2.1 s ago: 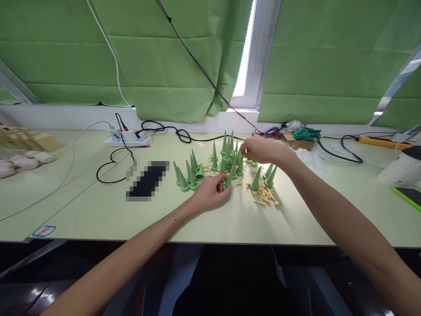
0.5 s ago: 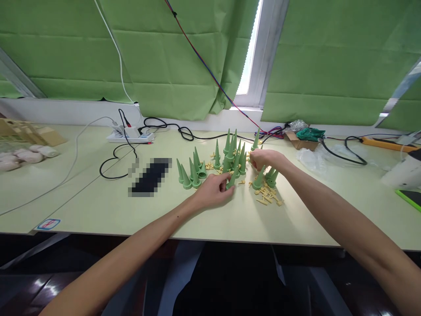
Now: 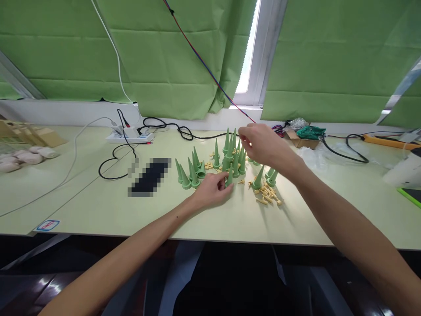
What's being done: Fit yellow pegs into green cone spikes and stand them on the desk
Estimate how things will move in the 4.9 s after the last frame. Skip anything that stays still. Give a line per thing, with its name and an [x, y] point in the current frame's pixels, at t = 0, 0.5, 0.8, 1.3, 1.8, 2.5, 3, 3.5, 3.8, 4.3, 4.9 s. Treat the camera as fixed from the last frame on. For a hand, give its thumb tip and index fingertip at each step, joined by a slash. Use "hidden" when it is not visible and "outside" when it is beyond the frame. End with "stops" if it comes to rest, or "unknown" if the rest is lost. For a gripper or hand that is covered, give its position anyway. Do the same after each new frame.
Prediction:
green cone spike: [230, 178] [222, 170] [223, 170] [226, 173] [226, 174] [228, 182] [227, 183] [226, 175] [226, 176] [223, 170] [223, 169]
small yellow peg: [238, 135] [228, 174] stops
left hand: [232, 185]/[222, 189] [226, 174]/[217, 182] [228, 172]/[220, 180] [230, 180]/[221, 184] [231, 181]/[225, 172] [230, 178]/[231, 181] [228, 175]/[228, 180] [230, 177]/[226, 173] [232, 181]/[222, 184] [229, 170]/[221, 177] [228, 168]/[223, 175]
right hand: [248, 142]/[243, 147] [232, 174]/[229, 175] [235, 174]/[229, 174] [236, 168]/[235, 170] [237, 167]/[238, 174] [237, 167]/[237, 175] [233, 173]/[234, 176] [237, 168]/[240, 173] [237, 167]/[239, 172] [236, 168]/[238, 174] [234, 172]/[236, 177]

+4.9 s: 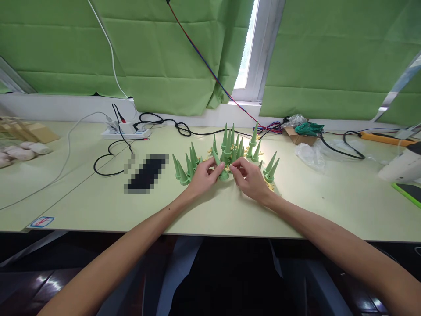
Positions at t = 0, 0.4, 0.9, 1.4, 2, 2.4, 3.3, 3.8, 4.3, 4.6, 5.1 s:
green cone spike: [220, 165] [220, 166] [220, 166] [222, 167] [221, 166] [223, 168] [227, 166] [227, 168] [229, 175] [227, 172] [228, 169]
left hand: [225, 164]/[220, 171] [227, 166]/[222, 172] [227, 167]/[218, 175] [228, 169]/[216, 177] [227, 167]/[218, 174] [229, 170]/[216, 177] [223, 164]/[221, 177] [225, 163]/[225, 183] [232, 173]/[226, 180] [233, 176]/[220, 178] [231, 173]/[224, 171]

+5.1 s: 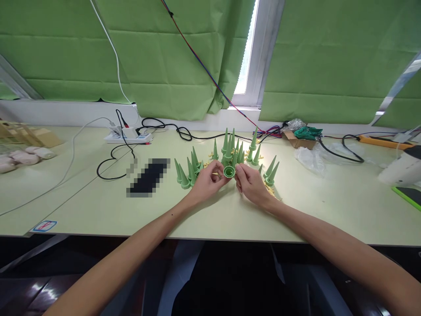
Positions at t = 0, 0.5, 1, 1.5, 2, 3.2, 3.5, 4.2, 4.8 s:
left hand: [232, 177]/[225, 175] [226, 166]/[223, 181] [229, 170]/[223, 179] [233, 178]/[227, 178] [230, 172]/[224, 176] [234, 180]/[230, 173] [229, 171]/[226, 180] [231, 172]/[223, 180] [233, 177]/[228, 179]

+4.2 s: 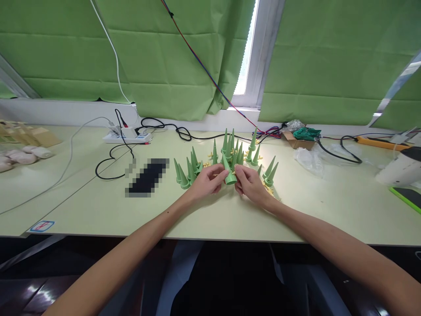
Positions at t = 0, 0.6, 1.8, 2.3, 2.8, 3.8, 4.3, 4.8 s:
left hand: [230, 172]/[222, 180] [232, 177]/[227, 179] [229, 171]/[225, 187] [234, 182]/[228, 183] [234, 182]/[221, 182] [228, 169]/[223, 183] [231, 175]/[220, 182] [233, 180]/[224, 181]
right hand: [235, 167]/[241, 180] [235, 166]/[244, 186] [236, 166]/[237, 181] [236, 167]/[239, 182] [236, 166]/[241, 189] [234, 171]/[239, 183] [233, 171]/[239, 184] [233, 168]/[241, 189]

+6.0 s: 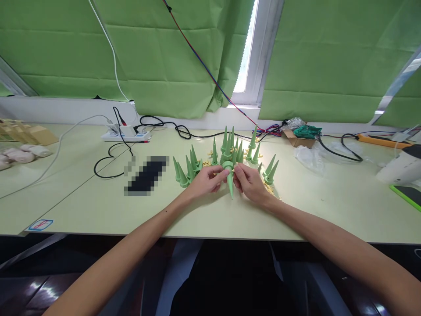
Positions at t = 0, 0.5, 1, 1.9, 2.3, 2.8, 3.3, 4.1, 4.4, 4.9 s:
left hand: [230, 172]/[223, 183] [233, 179]/[229, 174] [233, 181]/[231, 175] [222, 162]/[223, 183] [228, 169]/[221, 183] [232, 178]/[227, 179] [231, 179]/[232, 177] [229, 171]/[224, 183] [232, 177]/[224, 180] [232, 181]/[230, 174]

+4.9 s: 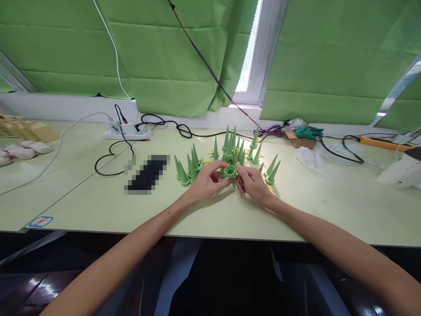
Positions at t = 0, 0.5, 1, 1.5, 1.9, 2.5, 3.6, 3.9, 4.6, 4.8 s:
left hand: [235, 180]/[232, 173] [230, 170]/[226, 178] [229, 166]/[225, 180] [231, 173]/[229, 176] [234, 179]/[229, 174] [230, 170]/[227, 185] [236, 180]/[230, 174] [235, 177]/[225, 178] [228, 164]/[229, 181] [229, 167]/[226, 180]

